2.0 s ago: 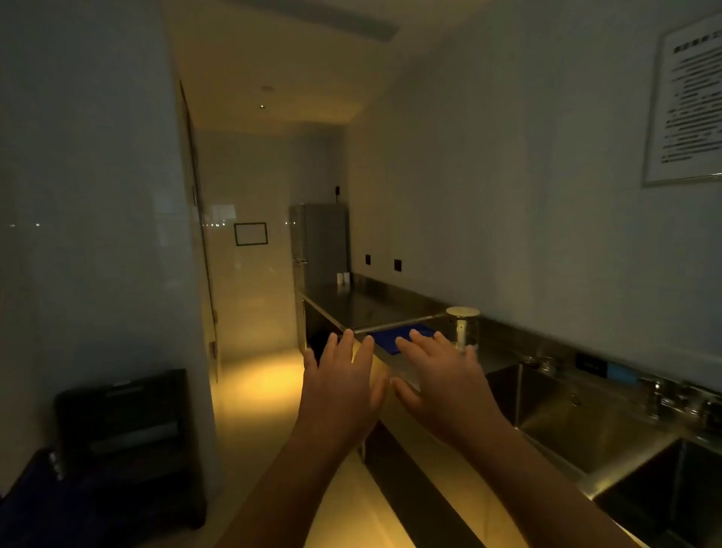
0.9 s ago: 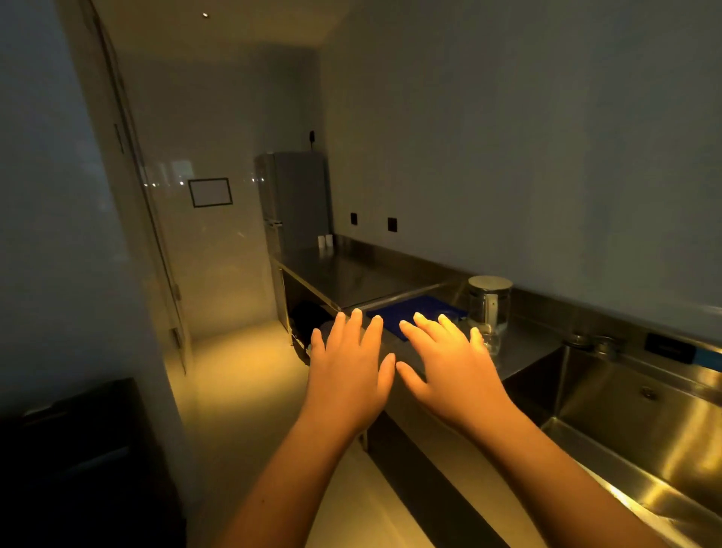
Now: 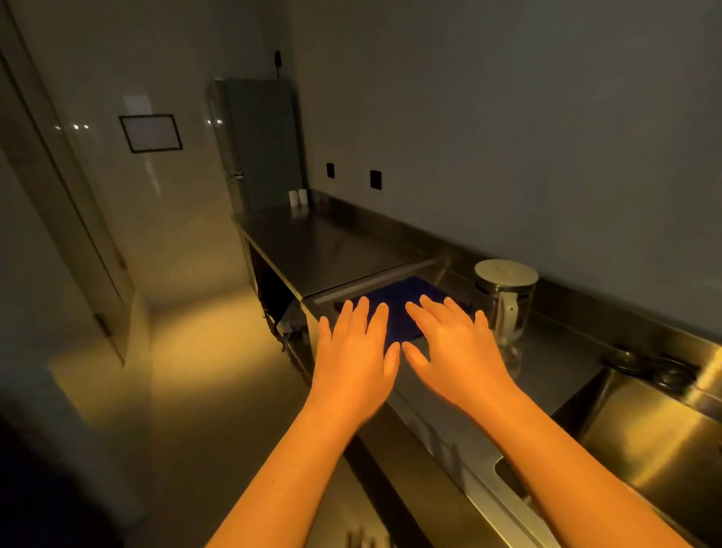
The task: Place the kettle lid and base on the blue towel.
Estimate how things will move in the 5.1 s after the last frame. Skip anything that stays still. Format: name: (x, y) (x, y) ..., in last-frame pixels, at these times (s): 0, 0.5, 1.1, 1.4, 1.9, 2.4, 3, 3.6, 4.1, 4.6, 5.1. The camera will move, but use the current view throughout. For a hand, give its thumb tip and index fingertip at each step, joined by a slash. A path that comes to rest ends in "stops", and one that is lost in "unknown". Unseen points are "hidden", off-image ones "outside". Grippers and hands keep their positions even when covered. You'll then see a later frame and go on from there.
left hand: (397, 333)/(384, 287) (350, 284)/(348, 257) (387, 267)/(389, 247) (421, 262)/(425, 247) (442, 274)/(452, 262) (418, 267)/(432, 258) (435, 264)/(451, 254) (488, 263)/(504, 253) (508, 272)/(526, 264) (506, 279)/(530, 267) (506, 265)/(527, 254)
right hand: (401, 336)/(405, 289) (357, 284)/(366, 256) (393, 269)/(405, 250) (421, 273)/(436, 259) (442, 294)/(459, 282) (422, 270)/(442, 260) (436, 270)/(458, 261) (478, 268)/(500, 258) (496, 279)/(516, 274) (494, 276)/(513, 280) (488, 274)/(508, 275)

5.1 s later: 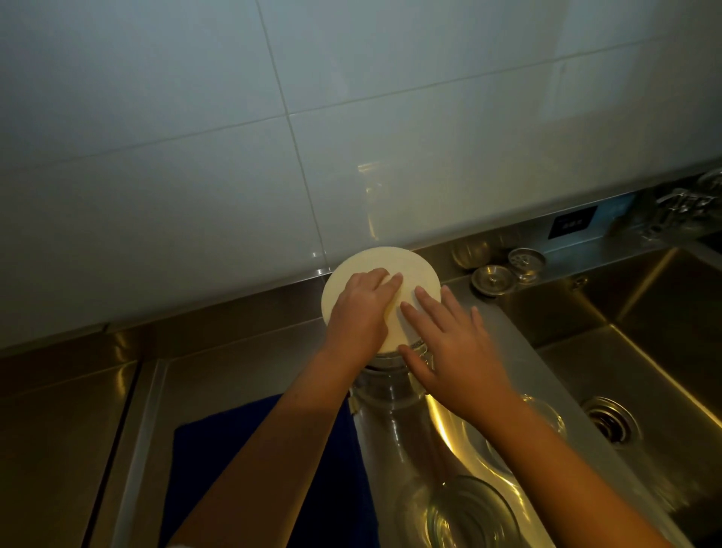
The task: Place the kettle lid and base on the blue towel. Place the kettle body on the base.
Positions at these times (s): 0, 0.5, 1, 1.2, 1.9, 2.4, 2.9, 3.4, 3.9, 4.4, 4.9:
round white kettle lid: (381, 298) (310, 352) (220, 456) (214, 464) (214, 449) (202, 452) (208, 453) stops
glass kettle with white handle and bottom: (389, 369) (389, 369) (389, 369) (389, 369) (389, 369) (389, 369) (389, 369) (389, 369) (389, 369) (383, 332) (364, 338)
left hand: (385, 301)/(395, 261) (312, 349)/(324, 300) (221, 463)/(232, 405) (215, 474)/(223, 417) (213, 456)/(224, 409) (244, 451)/(245, 403) (339, 430)/(350, 376) (404, 397)/(411, 344) (406, 378)/(411, 331) (401, 385)/(409, 341) (377, 385)/(388, 354)
right hand: (400, 346)/(407, 313) (337, 405)/(344, 358) (275, 479)/(276, 420) (255, 479)/(259, 419) (243, 447)/(247, 397) (249, 450)/(252, 400) (370, 417)/(375, 362) (438, 381)/(444, 330) (432, 368)/(440, 319) (424, 374)/(435, 323) (420, 395)/(419, 337)

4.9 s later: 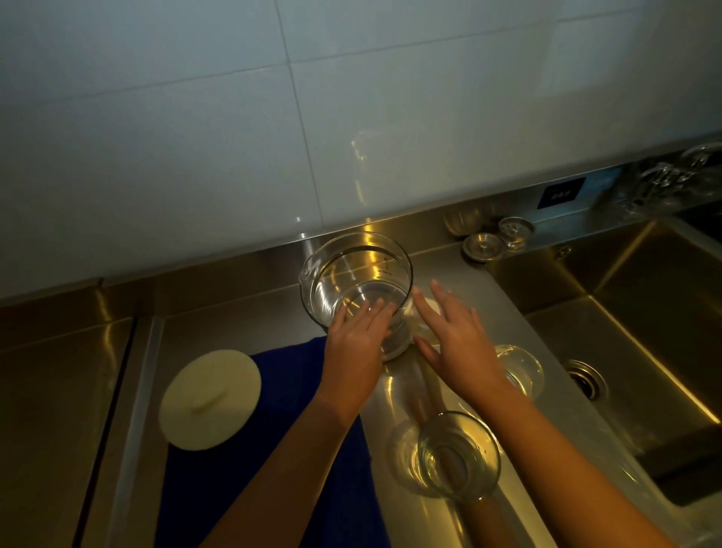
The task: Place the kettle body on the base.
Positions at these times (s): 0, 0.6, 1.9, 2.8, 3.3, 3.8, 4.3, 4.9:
glass kettle with white handle and bottom: (361, 293) (331, 306) (323, 323) (316, 340) (320, 336) (337, 340) (339, 338) (326, 333)
left hand: (374, 334)/(385, 305) (343, 358)/(345, 324) (312, 362)/(291, 313) (309, 372)/(263, 322) (315, 395)/(318, 349) (333, 401)/(335, 358) (349, 405)/(353, 358) (333, 382)/(318, 339)
right hand: (414, 343)/(415, 290) (394, 343)/(370, 294) (343, 348)/(305, 299) (330, 367)/(307, 315) (347, 367)/(329, 324) (372, 369)/(352, 340) (400, 390)/(373, 348) (373, 364)/(346, 338)

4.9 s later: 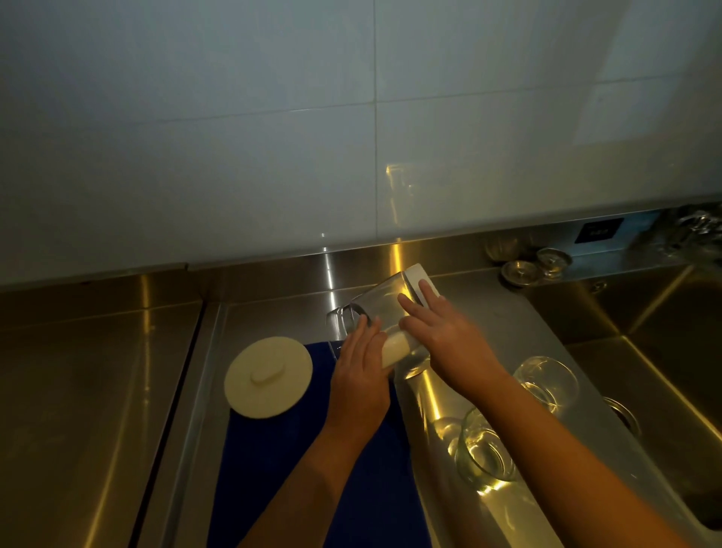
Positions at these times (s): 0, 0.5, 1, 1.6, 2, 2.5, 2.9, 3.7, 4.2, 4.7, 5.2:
glass kettle with white handle and bottom: (386, 322) (375, 325) (361, 325) (368, 326) (370, 332) (358, 339) (351, 341) stops
left hand: (391, 363)/(383, 323) (362, 358)/(350, 322) (334, 361)/(329, 339) (342, 352)/(340, 319) (338, 362)/(330, 342) (312, 369)/(309, 348) (301, 368)/(299, 348) (348, 387)/(339, 323) (338, 382)/(329, 322) (333, 387)/(322, 329) (339, 368)/(329, 312)
right hand: (424, 354)/(405, 327) (371, 359)/(349, 323) (388, 379)/(374, 305) (394, 351)/(372, 297) (386, 345)/(356, 299) (373, 377)/(354, 326) (359, 381)/(342, 328) (361, 379)/(352, 317) (350, 376)/(346, 318) (347, 383)/(348, 324) (353, 380)/(355, 325)

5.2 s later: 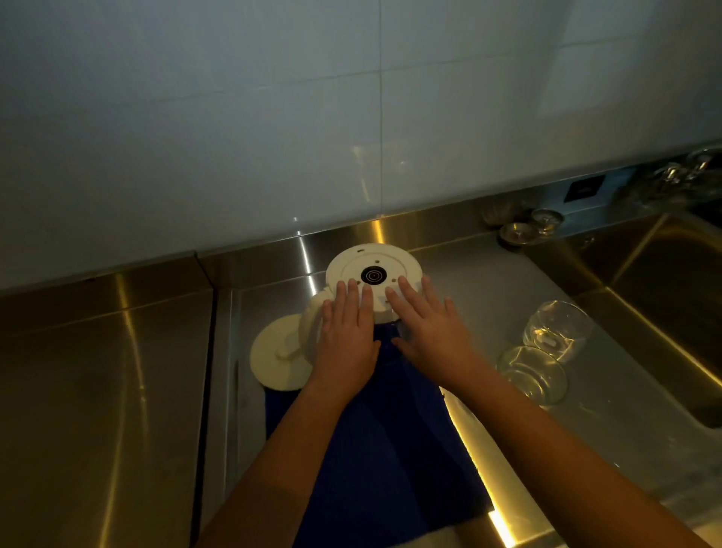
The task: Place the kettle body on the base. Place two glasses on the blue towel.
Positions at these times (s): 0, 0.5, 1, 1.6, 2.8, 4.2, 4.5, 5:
clear drinking glass: (531, 376) (531, 376) (531, 376) (544, 373) (507, 383) (424, 403) (421, 403) (410, 398)
left hand: (378, 326)/(363, 273) (464, 388)/(458, 327) (543, 408)/(526, 337) (546, 399)/(516, 333) (508, 407)/(491, 349) (427, 421)/(413, 361) (424, 426)/(405, 362) (414, 420)/(390, 357)
right hand: (392, 335)/(388, 283) (462, 381)/(471, 322) (532, 409)/(556, 337) (523, 407)/(550, 332) (485, 415)/(510, 347) (441, 448)/(429, 376) (443, 429)/(432, 375) (436, 421)/(404, 375)

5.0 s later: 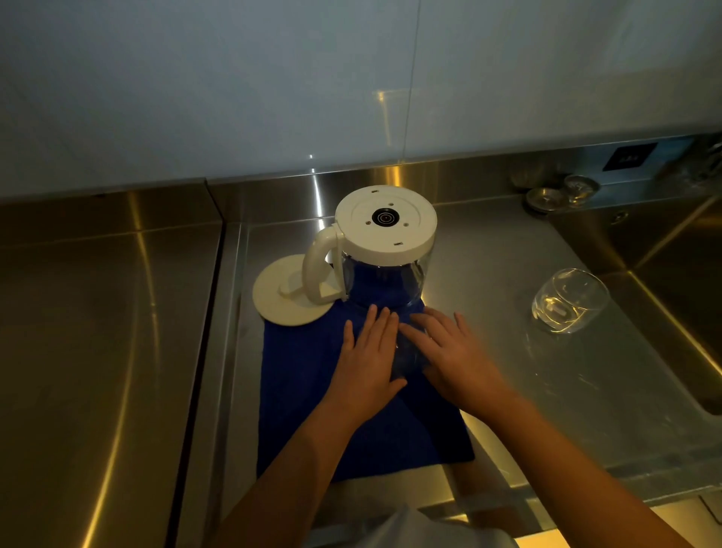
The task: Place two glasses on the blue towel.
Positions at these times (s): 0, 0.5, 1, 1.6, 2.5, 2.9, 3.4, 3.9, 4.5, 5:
clear drinking glass: (406, 346) (391, 342) (367, 339) (362, 343) (326, 343) stops
left hand: (408, 368)/(392, 304) (396, 368)/(369, 309) (377, 368)/(348, 303) (357, 395)/(349, 314) (330, 384)/(316, 317) (335, 377)/(323, 316) (398, 384)/(399, 328) (477, 371)/(482, 320) (573, 352)/(575, 300) (568, 330)/(587, 290)
right hand: (430, 372)/(404, 323) (402, 379)/(401, 309) (367, 369)/(368, 309) (371, 375)/(385, 308) (336, 377)/(349, 321) (344, 376)/(350, 321) (411, 374)/(428, 327) (495, 374)/(515, 336) (577, 354)/(616, 320) (572, 326)/(604, 295)

